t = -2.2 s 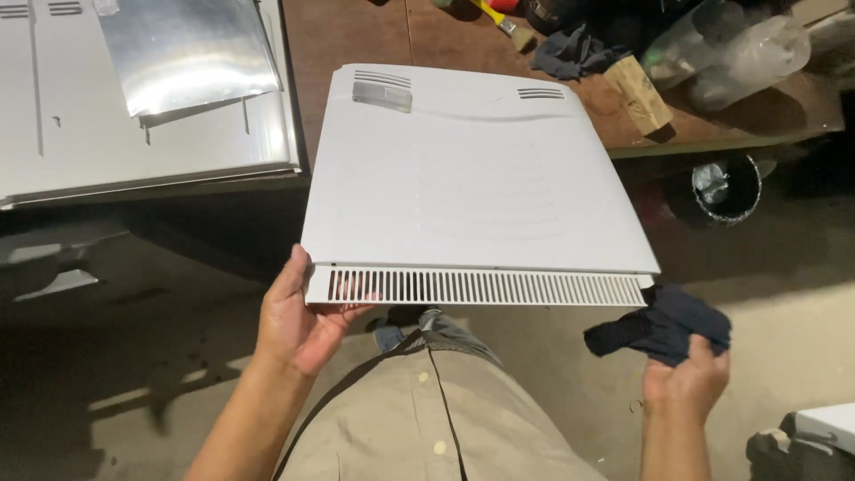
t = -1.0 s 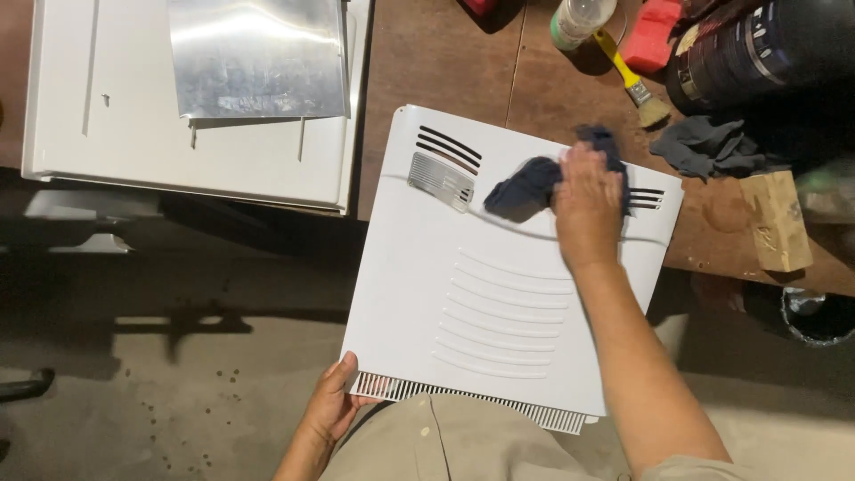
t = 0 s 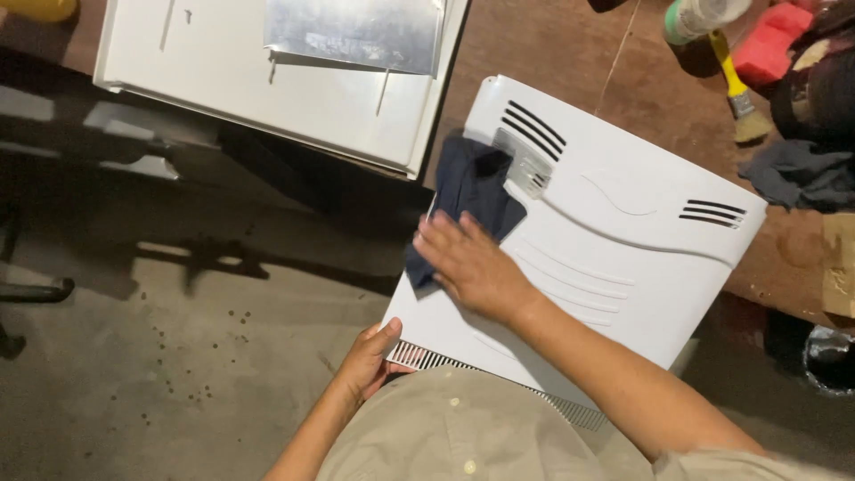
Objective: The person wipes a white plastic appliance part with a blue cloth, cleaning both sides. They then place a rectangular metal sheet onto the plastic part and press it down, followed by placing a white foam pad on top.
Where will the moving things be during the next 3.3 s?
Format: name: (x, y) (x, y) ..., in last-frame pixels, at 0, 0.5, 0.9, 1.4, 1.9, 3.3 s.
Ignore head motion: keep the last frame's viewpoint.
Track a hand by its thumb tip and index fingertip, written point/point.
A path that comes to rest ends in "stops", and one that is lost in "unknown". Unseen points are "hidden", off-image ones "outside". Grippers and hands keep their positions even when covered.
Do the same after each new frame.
white plastic vented appliance cover: (572, 254) (572, 239) (570, 249) (581, 242) (579, 222) (578, 242)
dark blue cloth: (465, 200) (433, 246) (693, 278) (522, 272) (487, 225) outside
left hand: (398, 320)/(407, 328) (386, 311)/(410, 320) (389, 306)/(415, 317) (390, 305)/(414, 313) (393, 297)/(414, 305) (385, 298)/(421, 292)
right hand: (438, 273)/(417, 239) (412, 310)/(389, 281) (624, 287)/(650, 268) (508, 302)/(504, 268) (442, 274)/(426, 245) outside/(702, 476)

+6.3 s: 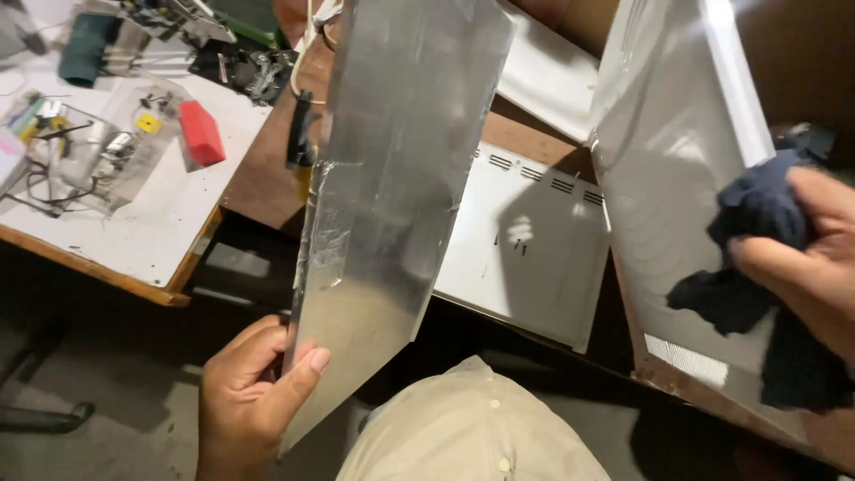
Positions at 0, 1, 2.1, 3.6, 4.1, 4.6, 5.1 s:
white plastic vented appliance cover: (681, 187) (526, 239) (519, 218) stops
dark blue cloth: (761, 267) (581, 324) (669, 364) outside stops
rectangular metal sheet: (387, 200) (407, 223) (527, 299) (627, 326) (639, 326) (785, 408) (691, 357)
left hand: (321, 353)/(309, 373) (347, 450)/(350, 448) (502, 398)/(495, 404) (565, 356)/(554, 351) (584, 350)/(572, 348) (709, 386)/(767, 382) (647, 391)/(672, 387)
right hand: (690, 248)/(687, 214) (591, 303)/(584, 282) (639, 335)/(636, 327) (712, 370)/(723, 367) (726, 367)/(734, 372) outside/(826, 365) (718, 363)/(727, 360)

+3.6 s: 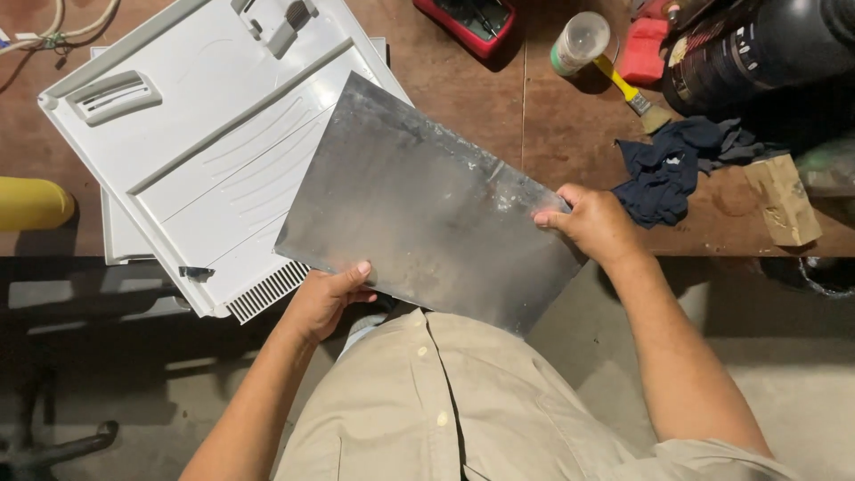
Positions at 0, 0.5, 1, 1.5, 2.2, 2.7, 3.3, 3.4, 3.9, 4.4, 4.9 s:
rectangular metal sheet: (430, 207) (444, 202) (572, 252) (539, 207) (536, 207) (534, 210) (674, 234) (619, 114) (521, 139) (515, 147) (247, 156)
left hand: (366, 268)/(369, 263) (381, 255)/(382, 254) (451, 267)/(496, 244) (479, 268)/(501, 255) (488, 277)/(505, 267) (487, 278)/(503, 266) (524, 210)/(526, 207) (496, 156)/(497, 145) (423, 139)/(431, 167) (411, 150)/(420, 179) (270, 239)/(303, 226)
right hand: (533, 222)/(552, 212) (553, 211)/(570, 211) (699, 175)/(663, 166) (585, 197)/(601, 189) (530, 226)/(554, 191) (599, 220)/(608, 207) (642, 227)/(662, 205) (634, 227)/(656, 202) (591, 212)/(589, 206) (583, 206)/(584, 199) (404, 234)/(359, 232)

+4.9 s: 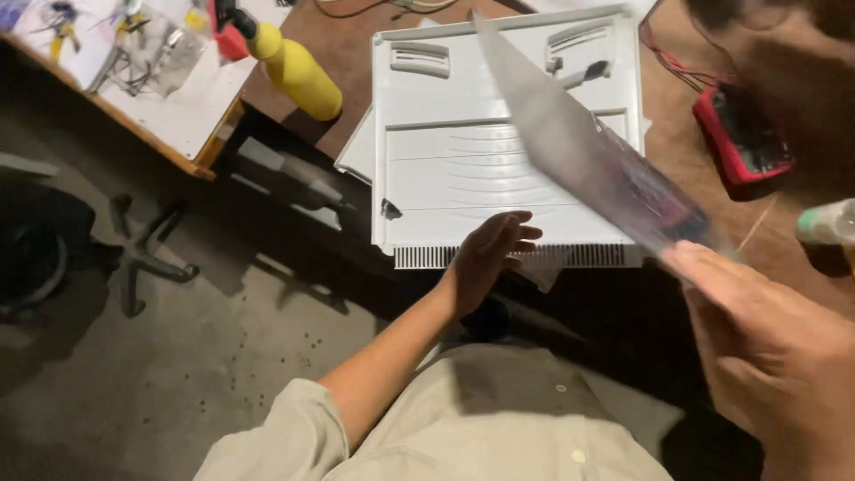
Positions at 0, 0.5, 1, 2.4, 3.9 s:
rectangular metal sheet: (594, 167) (518, 172) (513, 181) (497, 176) (689, 99)
left hand: (509, 225)/(525, 229) (384, 230)/(382, 209) (377, 205)/(383, 201) (398, 247)/(393, 200) (392, 207)/(377, 179)
right hand: (687, 295)/(648, 270) (535, 225)/(507, 220) (520, 229)/(487, 225) (535, 247)/(563, 208) (662, 214)/(665, 203)

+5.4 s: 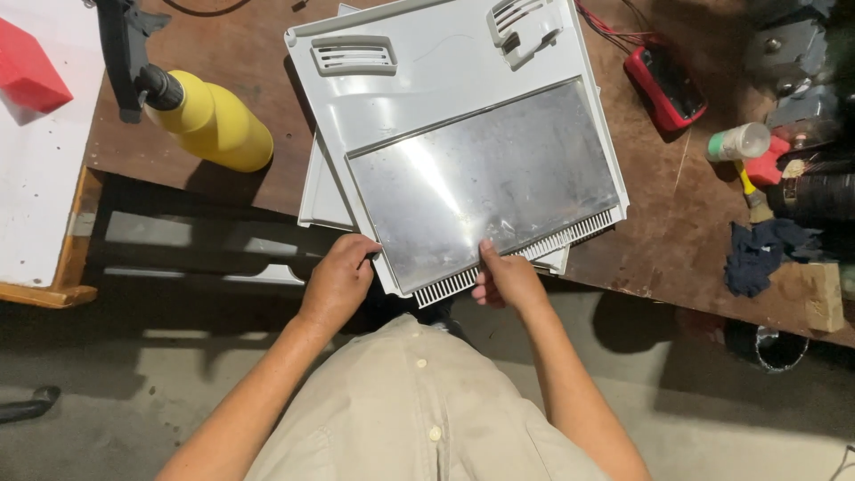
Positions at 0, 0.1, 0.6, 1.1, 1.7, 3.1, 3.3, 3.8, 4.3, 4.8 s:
white plastic vented appliance cover: (457, 136) (457, 136) (457, 136) (457, 136) (457, 136) (477, 128) (471, 128) (480, 128) (483, 121) (498, 124)
rectangular metal sheet: (481, 184) (481, 183) (486, 177) (499, 169) (510, 171) (496, 176) (492, 178) (496, 179) (507, 171) (512, 175)
left hand: (368, 263)/(380, 250) (371, 265)/(381, 250) (407, 279)/(408, 249) (386, 272)/(340, 238) (388, 249)/(381, 249) (398, 234)/(356, 243) (403, 233)/(382, 235) (417, 235)/(383, 240) (412, 235)/(381, 243) (415, 229)/(387, 236)
right hand: (478, 241)/(477, 280) (480, 241)/(486, 285) (494, 249)/(520, 217) (442, 276)/(433, 238) (426, 276)/(409, 239) (596, 171)/(612, 155) (582, 162)/(591, 162) (581, 163)/(595, 169) (519, 227)/(501, 201) (570, 174)/(583, 139)

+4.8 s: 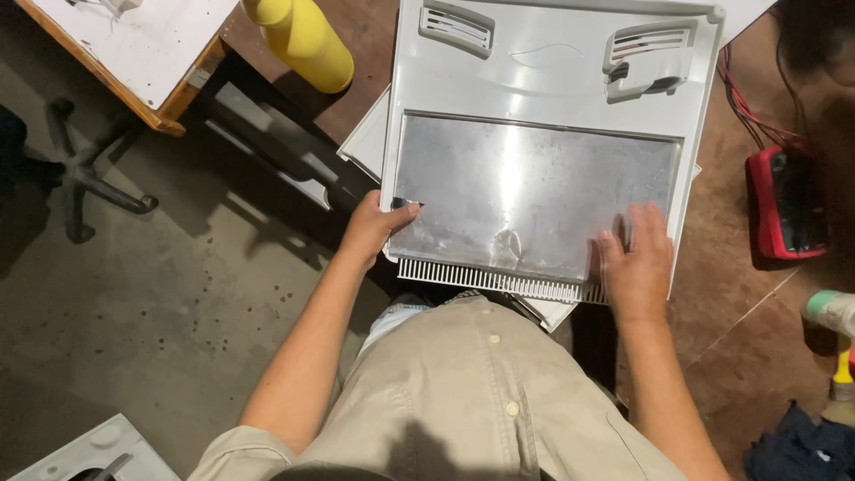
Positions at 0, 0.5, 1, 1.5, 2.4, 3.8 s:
white plastic vented appliance cover: (541, 144) (535, 153) (536, 190) (519, 240) (488, 229) (488, 229)
rectangular metal sheet: (532, 200) (524, 212) (519, 246) (500, 283) (487, 262) (503, 267)
left hand: (419, 205)/(397, 201) (414, 214)/(393, 212) (408, 246)/(386, 238) (395, 268)/(383, 258) (377, 293)/(354, 254) (390, 246)/(373, 221)
right hand: (603, 235)/(635, 206) (638, 226)/(647, 235) (645, 263)/(645, 274) (632, 309)/(625, 311) (632, 311)/(644, 308) (594, 325)/(583, 323)

